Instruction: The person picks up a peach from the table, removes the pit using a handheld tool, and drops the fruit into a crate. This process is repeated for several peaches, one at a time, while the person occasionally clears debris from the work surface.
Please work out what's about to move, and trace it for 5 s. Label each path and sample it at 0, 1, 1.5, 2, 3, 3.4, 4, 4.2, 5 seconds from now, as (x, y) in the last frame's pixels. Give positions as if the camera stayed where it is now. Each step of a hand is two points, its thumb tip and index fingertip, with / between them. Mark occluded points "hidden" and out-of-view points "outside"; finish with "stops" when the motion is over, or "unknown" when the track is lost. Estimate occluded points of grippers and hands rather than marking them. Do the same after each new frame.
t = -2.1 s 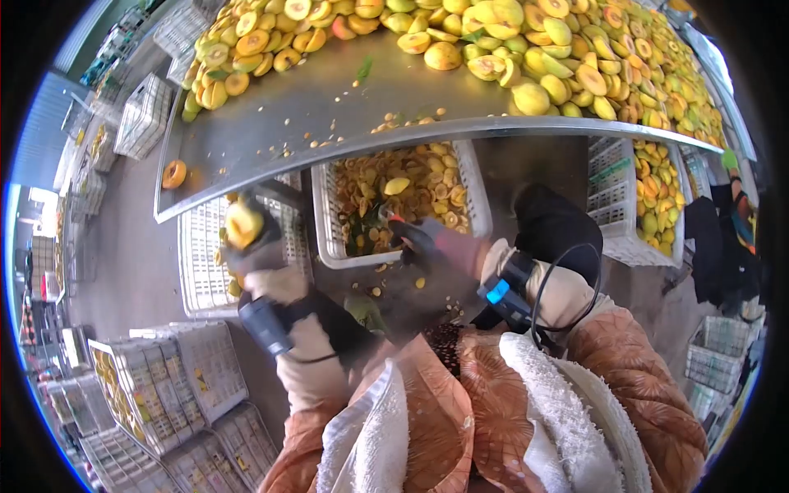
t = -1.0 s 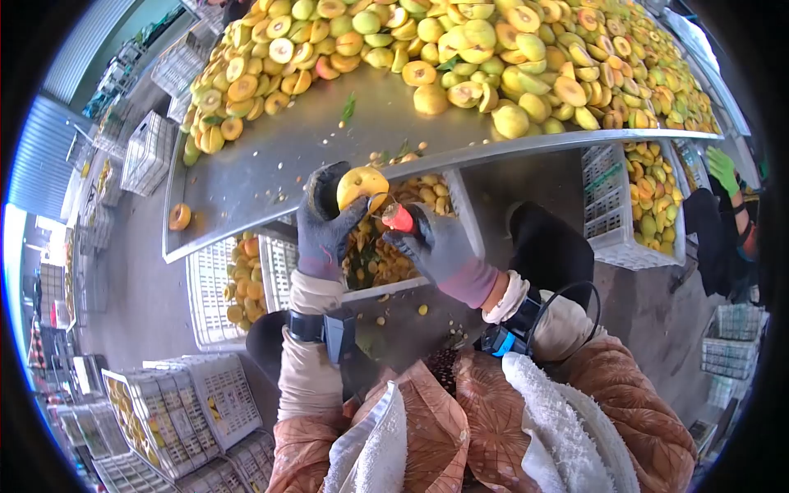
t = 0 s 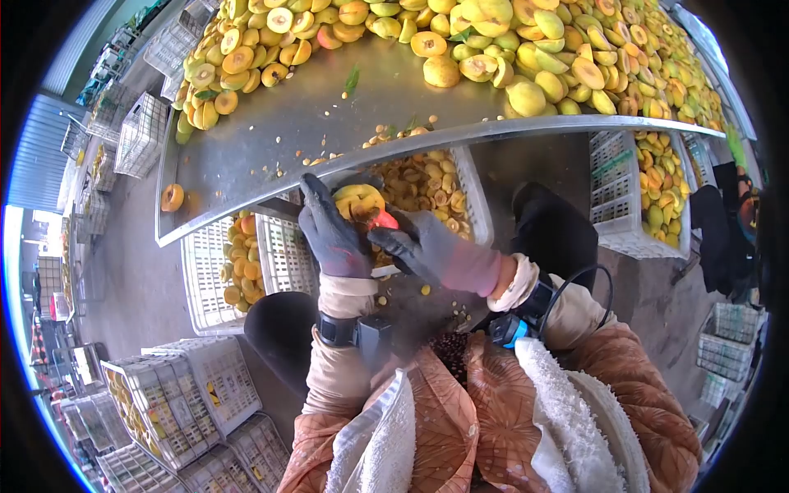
red-handled pitting tool: (381, 219) (384, 240) (383, 222) (416, 205) (397, 200) (395, 206) (389, 217) (385, 234) (355, 292)
yellow peach half: (359, 201) (365, 201) (281, 222) hidden hidden hidden hidden hidden hidden
yellow peach half: (441, 71) (441, 71) (441, 71) (463, 60) (373, 193) (379, 189) (376, 194) (384, 200) (321, 277)
left hand: (305, 176)/(349, 176) (309, 178)/(346, 180) (246, 198)/(267, 199) (442, 77)/(439, 52) (299, 183)/(330, 165) (303, 190)/(341, 167) (296, 180)/(346, 168) (305, 170)/(359, 171) (281, 224)/(315, 210)
right hand: (375, 234)/(377, 232) (376, 228)/(382, 259) (379, 237)/(391, 263) (413, 217)/(431, 222) (392, 222)/(398, 226) (391, 226)/(393, 220) (386, 228)/(388, 233) (389, 229)/(400, 257) (356, 287)/(335, 291)

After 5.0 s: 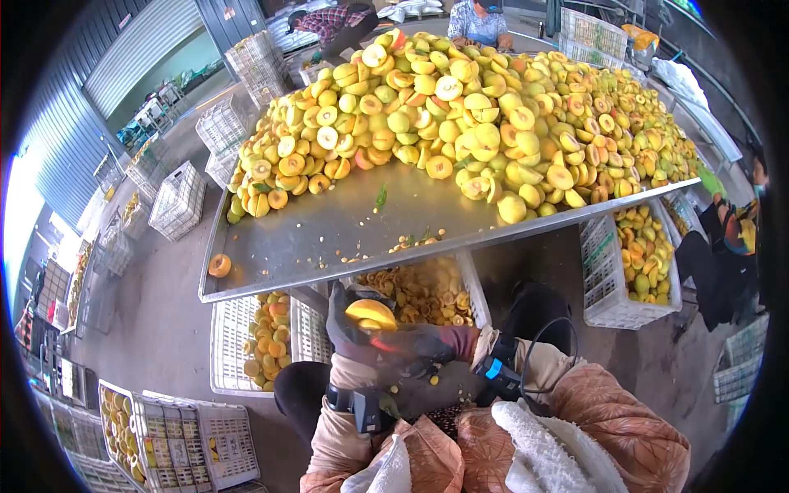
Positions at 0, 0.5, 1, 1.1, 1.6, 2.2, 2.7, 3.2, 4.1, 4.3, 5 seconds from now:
red-handled pitting tool: (383, 344) (434, 312) (451, 257) (452, 256) (406, 291) (400, 300) (395, 304) (393, 317) hidden hidden (433, 277)
yellow peach half: (439, 168) (439, 168) (442, 169) (439, 179) (375, 280) (385, 288) (379, 292) (383, 297) hidden hidden hidden
yellow peach half: (475, 189) (475, 189) (475, 189) (475, 189) (475, 189) (475, 189) (475, 189) (475, 189) hidden hidden (353, 231)
left hand: (336, 293)/(359, 287) (258, 272)/(279, 250) (443, 172)/(430, 157) (441, 181)/(425, 167) (367, 272)/(368, 257) (357, 273)/(363, 273) (338, 281)/(359, 270) (348, 280)/(371, 275) (466, 194)/(466, 187) (469, 186)/(460, 180) (346, 227)/(350, 216)
right hand: (386, 338)/(368, 345) (432, 318)/(449, 317) (448, 266)/(463, 268) (450, 266)/(463, 265) (405, 302)/(412, 303) (396, 309)/(404, 315) (392, 319)/(393, 318) (395, 314)/(383, 326) (430, 308)/(434, 314) (428, 311)/(425, 313) (430, 286)/(438, 287)

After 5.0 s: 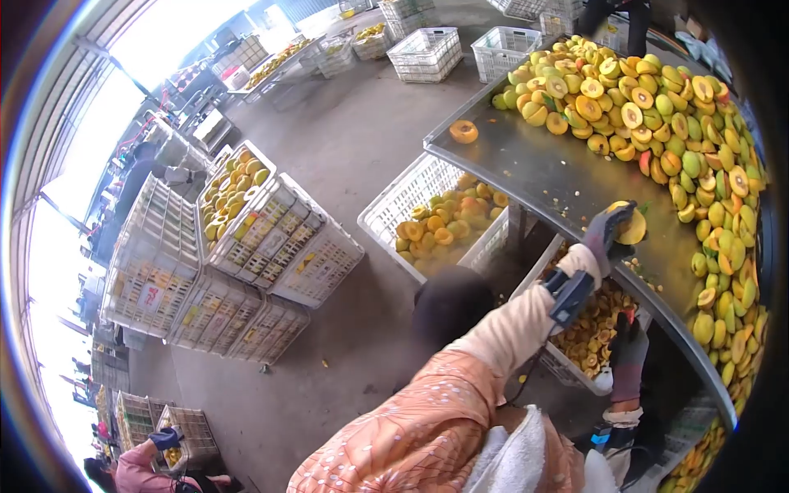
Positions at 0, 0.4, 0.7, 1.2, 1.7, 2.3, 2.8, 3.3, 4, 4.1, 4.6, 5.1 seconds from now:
red-handled pitting tool: (626, 316) (616, 315) (615, 315) (625, 314) hidden hidden (596, 333) (622, 341) (613, 333) (612, 331) (599, 341) (616, 336)
yellow peach half: (629, 224) (600, 276) (611, 292) (622, 295) (623, 299) (616, 316) (585, 274) (444, 174) (517, 218) (472, 199) hidden hidden
left hand: (629, 217)/(633, 208) (581, 236)/(602, 253) (594, 258)/(607, 267) (610, 265)/(626, 275) (614, 253)/(625, 274) (615, 276)/(618, 286) (580, 247)/(589, 250) (444, 174)/(457, 171) (512, 224)/(511, 227) (469, 203)/(469, 207) (638, 281)/(630, 269) (697, 308)/(711, 298)
right hand: (619, 321)/(620, 326) (615, 321)/(610, 326) (607, 327)/(605, 325) (620, 322)/(612, 317) (618, 321)/(609, 312) (597, 331)/(583, 328) (585, 349)/(582, 355) (620, 350)/(621, 357) (607, 338)/(619, 344) (606, 337)/(617, 344) (595, 349)/(597, 358) (612, 345)/(612, 349)

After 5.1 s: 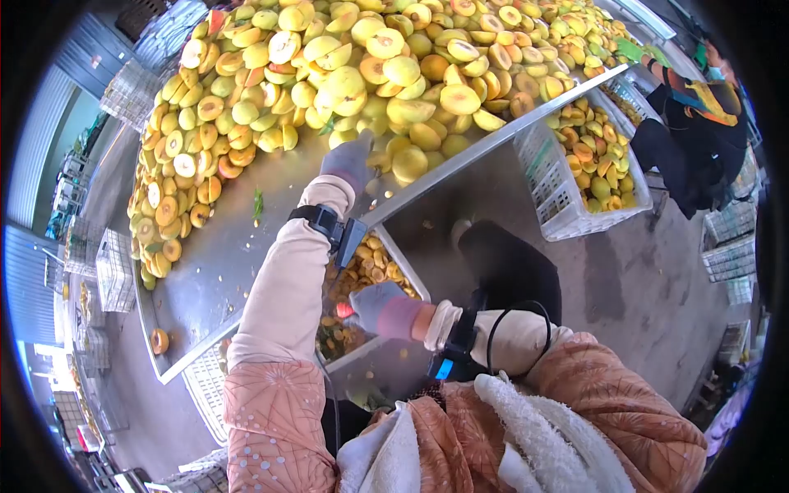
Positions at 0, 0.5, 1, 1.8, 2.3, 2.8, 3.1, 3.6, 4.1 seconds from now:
red-handled pitting tool: (345, 309) (314, 333) (303, 342) (306, 346) (361, 312) (350, 285) (317, 329) (307, 332) (304, 336)
greenish-yellow peach half: (377, 160) (271, 330) (294, 324) (250, 346) hidden hidden hidden hidden hidden
yellow peach half: (409, 164) (409, 164) (409, 164) (409, 164) (408, 164) (295, 252) (264, 311) (292, 319) (297, 311)
left hand: (373, 170)/(372, 144) (247, 335)/(253, 314) (264, 332)/(252, 317) (223, 341)/(220, 338) (399, 162)/(375, 160) (288, 264)/(291, 239) (234, 327)/(248, 305) (238, 338)/(248, 312) (254, 323)/(263, 308)
right hand: (350, 320)/(362, 312) (313, 350)/(322, 342) (303, 358)/(315, 355) (305, 342)/(337, 358) (363, 323)/(375, 317) (352, 309)/(363, 302) (316, 347)/(329, 334) (310, 346)/(319, 336) (303, 352)/(309, 350)

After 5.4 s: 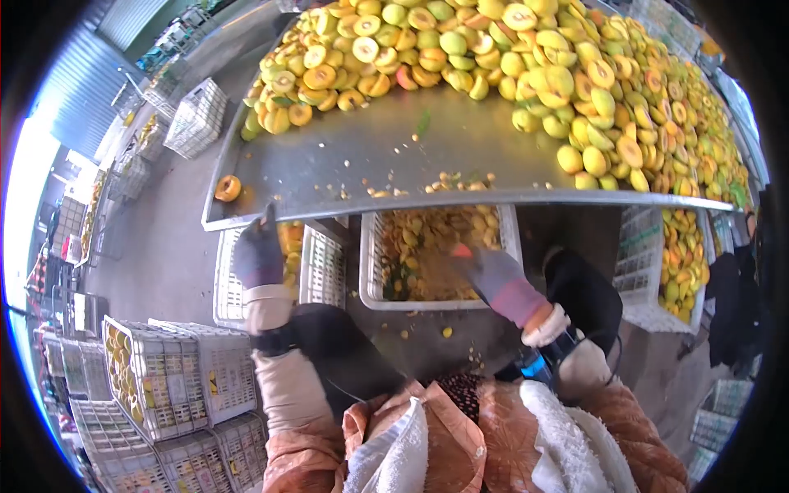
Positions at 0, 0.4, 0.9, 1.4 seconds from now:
red-handled pitting tool: (461, 251) (467, 242) (452, 244) (446, 245)
yellow peach half: (300, 115) (301, 112) (327, 135) (402, 213)
left hand: (271, 224)/(267, 222) (298, 101)/(285, 93) (332, 135)/(317, 126) (378, 216)/(401, 203)
right hand: (455, 262)/(474, 262) (459, 250)/(477, 252) (448, 253)/(466, 259) (442, 261)/(446, 261)

